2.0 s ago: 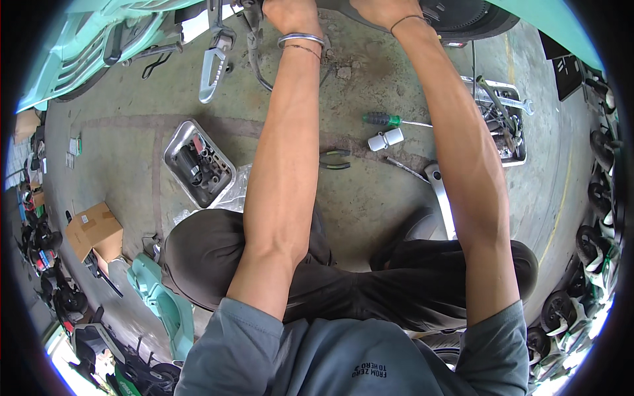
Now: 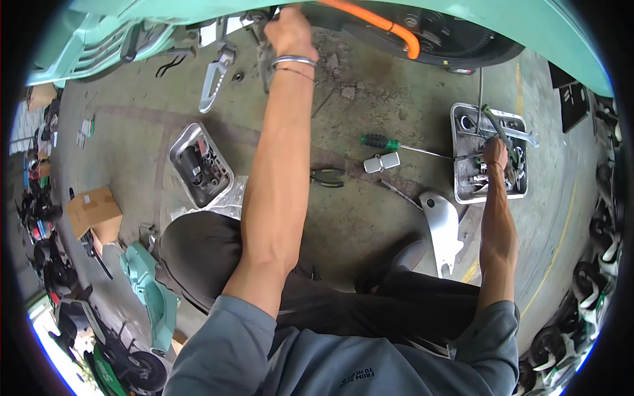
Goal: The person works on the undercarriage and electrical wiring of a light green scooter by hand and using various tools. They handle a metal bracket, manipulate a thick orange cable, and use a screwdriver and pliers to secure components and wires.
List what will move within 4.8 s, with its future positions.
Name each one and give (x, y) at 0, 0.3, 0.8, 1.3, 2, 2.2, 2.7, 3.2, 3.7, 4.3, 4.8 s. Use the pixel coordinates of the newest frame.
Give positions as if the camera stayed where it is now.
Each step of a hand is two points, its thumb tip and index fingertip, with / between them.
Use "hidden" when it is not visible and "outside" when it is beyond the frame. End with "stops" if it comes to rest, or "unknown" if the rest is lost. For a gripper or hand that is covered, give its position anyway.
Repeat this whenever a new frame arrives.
black zip tie: hidden hidden (485, 95) (363, 29) hidden hidden hidden hidden hidden (325, 38) (310, 19)
thick orange corrugated cable: (369, 17) (377, 15) (338, 12) (336, 3) outside outside outside outside outside (369, 6) (345, 2)
left hand: (282, 5)/(284, 8) outside/(308, 13) outside/(289, 7) outside/(307, 5) outside/(305, 4) (311, 0)/(285, 9) outside outside outside outside outside
right hand: (486, 142)/(487, 141) (511, 146)/(516, 146) (465, 77)/(454, 69) (318, 20)/(327, 4) outside outside outside outside outside (324, 37)/(323, 23) (329, 14)/outside

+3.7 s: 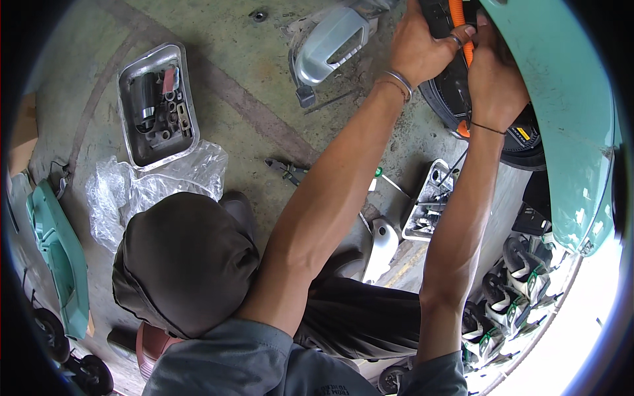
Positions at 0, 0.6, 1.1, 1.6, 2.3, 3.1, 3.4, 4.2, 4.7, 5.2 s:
black zip tie: hidden (437, 79) (435, 48) hidden hidden (443, 47) (446, 49) (453, 52) (452, 53) (441, 55)
thick orange corrugated cable: (461, 26) (461, 67) (456, 53) (448, 35) hidden hidden hidden hidden hidden hidden
left hand: (469, 25)/(436, 11) (429, 5)/outside outside (428, 2)/outside unknown
right hand: (479, 43)/(488, 41) (443, 82)/(441, 63) (455, 63)/(466, 57) (479, 64)/(486, 53) (480, 58)/(492, 49) (437, 51)/(432, 50) (453, 50)/(449, 46) (440, 61)/(445, 55) (438, 67)/(445, 60) (427, 72)/(450, 63)

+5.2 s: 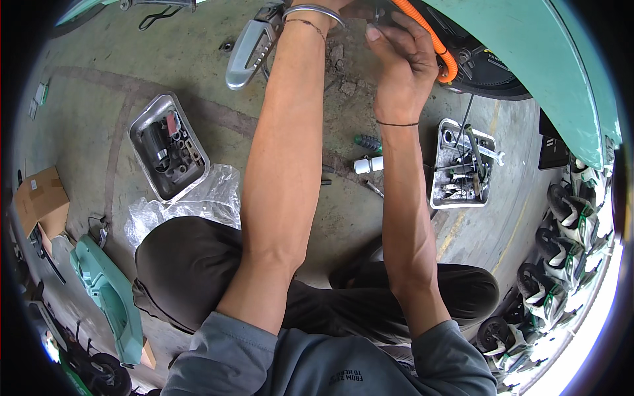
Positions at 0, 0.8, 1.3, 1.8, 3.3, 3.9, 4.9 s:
black zip tie: (376, 14) (375, 27) hidden hidden hidden outside hidden
thick orange corrugated cable: hidden hidden hidden hidden outside (406, 2) (426, 27)
right hand: (370, 35)/(391, 17) (375, 54)/(395, 32) (355, 61)/(348, 49) (376, 29)/(372, 34) (455, 6)/outside (418, 32)/(402, 25) (379, 54)/(364, 50)

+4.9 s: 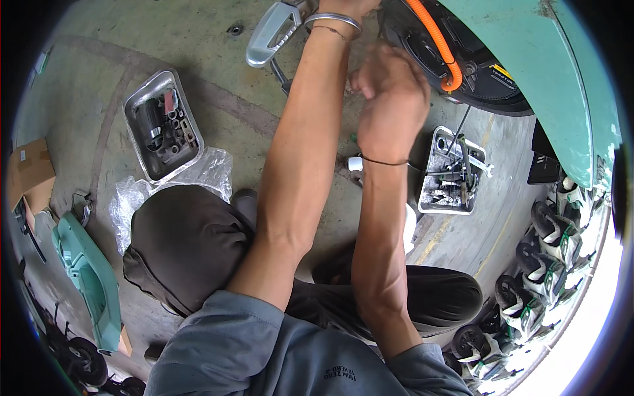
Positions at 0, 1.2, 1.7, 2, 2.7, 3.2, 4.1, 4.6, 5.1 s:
black zip tie: hidden hidden hidden hidden (446, 21) (450, 13) (448, 8) outside outside
thick orange corrugated cable: (434, 32) (436, 24) (433, 21) (436, 20) outside outside outside (422, 9) (429, 14)
left hand: outside outside outside outside outside outside outside outside (406, 2)/outside
right hand: (392, 52)/(376, 46) (378, 33)/(399, 10) (410, 59)/(455, 70) (362, 77)/(408, 53) (418, 2)/outside outside outside outside (448, 0)/outside

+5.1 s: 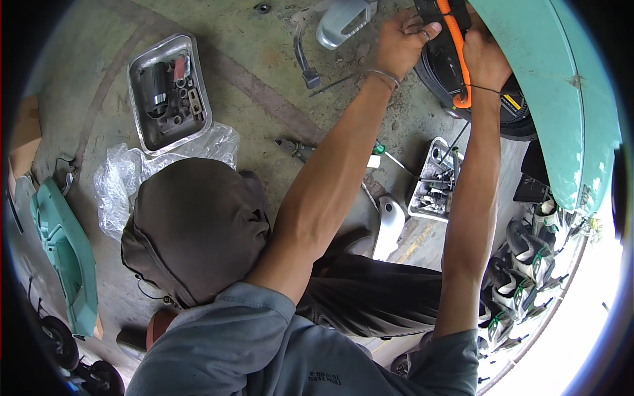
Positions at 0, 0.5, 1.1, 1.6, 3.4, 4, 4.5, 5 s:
black zip tie: (448, 14) (446, 25) (444, 35) (450, 20) (455, 20) (448, 18) (450, 19) (456, 21)
thick orange corrugated cable: (457, 40) (446, 12) (446, 12) (446, 12) (448, 26) (436, 7) stops
left hand: (445, 27)/(429, 14) (430, 19)/(429, 13) (423, 22)/(424, 19) (420, 17)/(413, 30) (445, 20)/(434, 13) (430, 15)/(431, 18) (431, 14)/(436, 16) (435, 16)/(431, 18)
right hand: (476, 32)/(483, 16) (427, 17)/(435, 22) (426, 25)/(422, 32) (474, 18)/(454, 20) (468, 14)/(471, 15) (478, 28)/(455, 18) (477, 23)/(469, 22) (496, 17)/(485, 8)

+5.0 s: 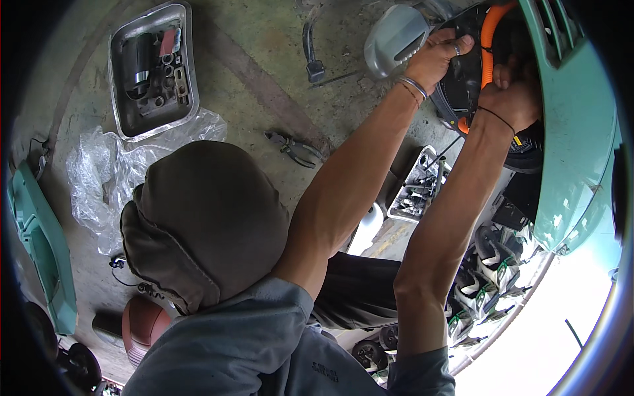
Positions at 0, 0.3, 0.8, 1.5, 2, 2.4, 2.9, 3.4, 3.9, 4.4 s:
green-handled pliers: (293, 148) (293, 148) (293, 148) (293, 148) (293, 148) (293, 148) (293, 148) (293, 148) (287, 134) (435, 55)
black zip tie: (487, 50) (480, 105) stops
thick orange corrugated cable: (487, 53) (487, 53) (487, 53) (472, 74) (467, 65) (468, 66) (469, 56) (477, 78) (489, 100) (478, 81)
left hand: (471, 42)/(463, 39) (469, 41)/(469, 41) (461, 51)/(455, 37) (467, 23)/outside (467, 7)/(457, 6) (481, 14)/(455, 6) (475, 4)/outside (474, 25)/(464, 7) (486, 42)/(490, 17) (497, 14)/outside
right hand: (533, 67)/(526, 55) (514, 87)/(512, 74) (430, 204)/(435, 194) (382, 197)/(383, 190) (370, 213)/(370, 207) (363, 208)/(363, 202) (364, 207)/(364, 201) (306, 176)/(318, 162) (284, 146)/(286, 131) (426, 75)/(404, 54)

